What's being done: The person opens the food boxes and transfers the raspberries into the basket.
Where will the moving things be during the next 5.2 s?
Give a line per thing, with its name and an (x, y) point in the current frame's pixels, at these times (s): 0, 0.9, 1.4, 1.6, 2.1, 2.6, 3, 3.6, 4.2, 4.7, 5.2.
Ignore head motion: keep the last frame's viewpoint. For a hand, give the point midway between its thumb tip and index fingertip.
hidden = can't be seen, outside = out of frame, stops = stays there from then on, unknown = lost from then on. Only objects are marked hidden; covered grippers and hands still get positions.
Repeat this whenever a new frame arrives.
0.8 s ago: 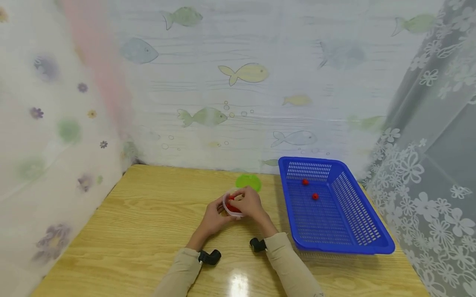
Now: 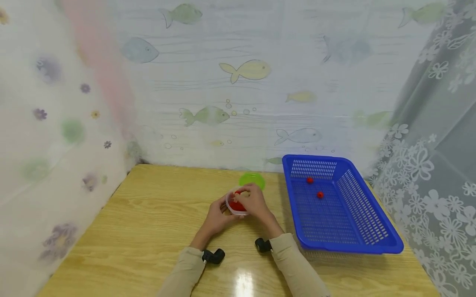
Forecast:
red raspberry: (237, 195) (245, 185) (252, 186) (258, 189) (297, 192) (326, 197) (334, 181) (334, 169) (330, 170) (297, 188) (297, 188)
right hand: (233, 194) (239, 185) (245, 186) (252, 189) (287, 191) (313, 193) (324, 177) (326, 168) (323, 170) (322, 167) (313, 161)

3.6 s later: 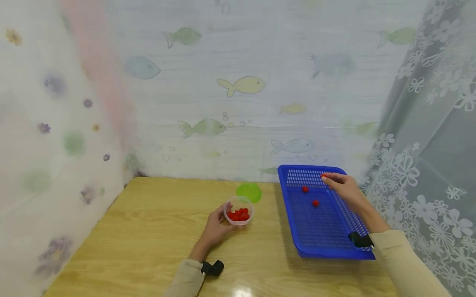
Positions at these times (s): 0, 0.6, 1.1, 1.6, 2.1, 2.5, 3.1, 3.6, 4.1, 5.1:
red raspberry: (325, 177) (322, 177) (292, 197) stops
right hand: (320, 176) (317, 178) (316, 175) (307, 169) (268, 185) (240, 194) (235, 212) stops

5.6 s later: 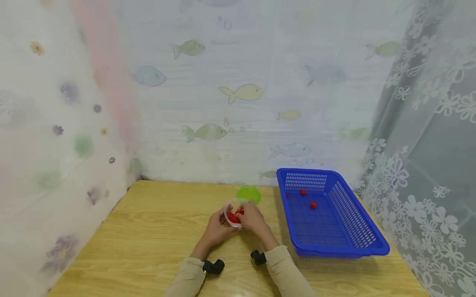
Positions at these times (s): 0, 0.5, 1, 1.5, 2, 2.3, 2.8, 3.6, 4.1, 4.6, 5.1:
red raspberry: hidden (243, 210) (242, 201) (252, 193) (279, 179) (292, 178) (303, 176) (310, 181) (310, 181) (309, 194) (309, 194)
right hand: (235, 215) (236, 212) (240, 202) (249, 193) (278, 179) (290, 176) (300, 175) (306, 182) (307, 181) (306, 168) (282, 164)

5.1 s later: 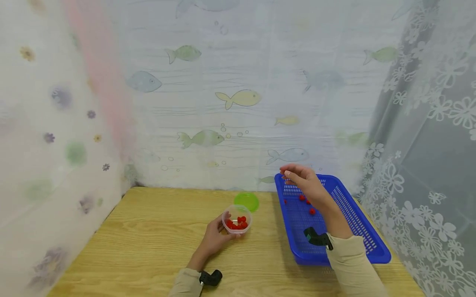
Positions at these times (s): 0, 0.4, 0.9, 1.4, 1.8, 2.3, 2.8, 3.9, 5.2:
right hand: (280, 172) (252, 187) (235, 211) (237, 218) (240, 217) (241, 214) (235, 217) (234, 222) (232, 202)

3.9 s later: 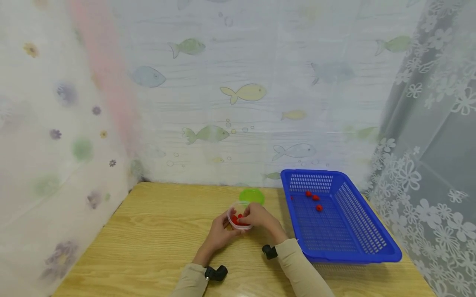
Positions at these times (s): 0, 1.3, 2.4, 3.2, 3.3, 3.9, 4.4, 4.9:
red raspberry: hidden (240, 200) (258, 175) (298, 158) (300, 160) (310, 168) (311, 195) (311, 195)
right hand: (240, 222) (237, 202) (254, 179) (295, 160) (298, 162) (308, 170) (309, 171) (292, 155)

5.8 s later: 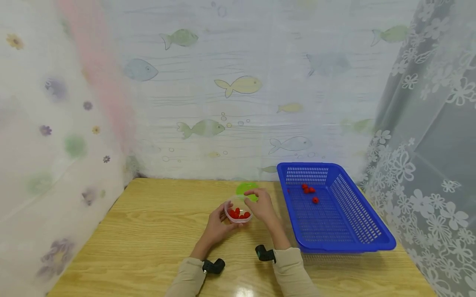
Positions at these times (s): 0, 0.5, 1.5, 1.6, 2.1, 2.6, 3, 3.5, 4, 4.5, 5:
red raspberry: hidden hidden hidden hidden hidden hidden hidden (236, 208) (236, 205) (244, 196) (242, 192)
right hand: (242, 197) (233, 210) (236, 217) (236, 217) (236, 217) (237, 217) (236, 217) (234, 210) (235, 207) (242, 198) (241, 193)

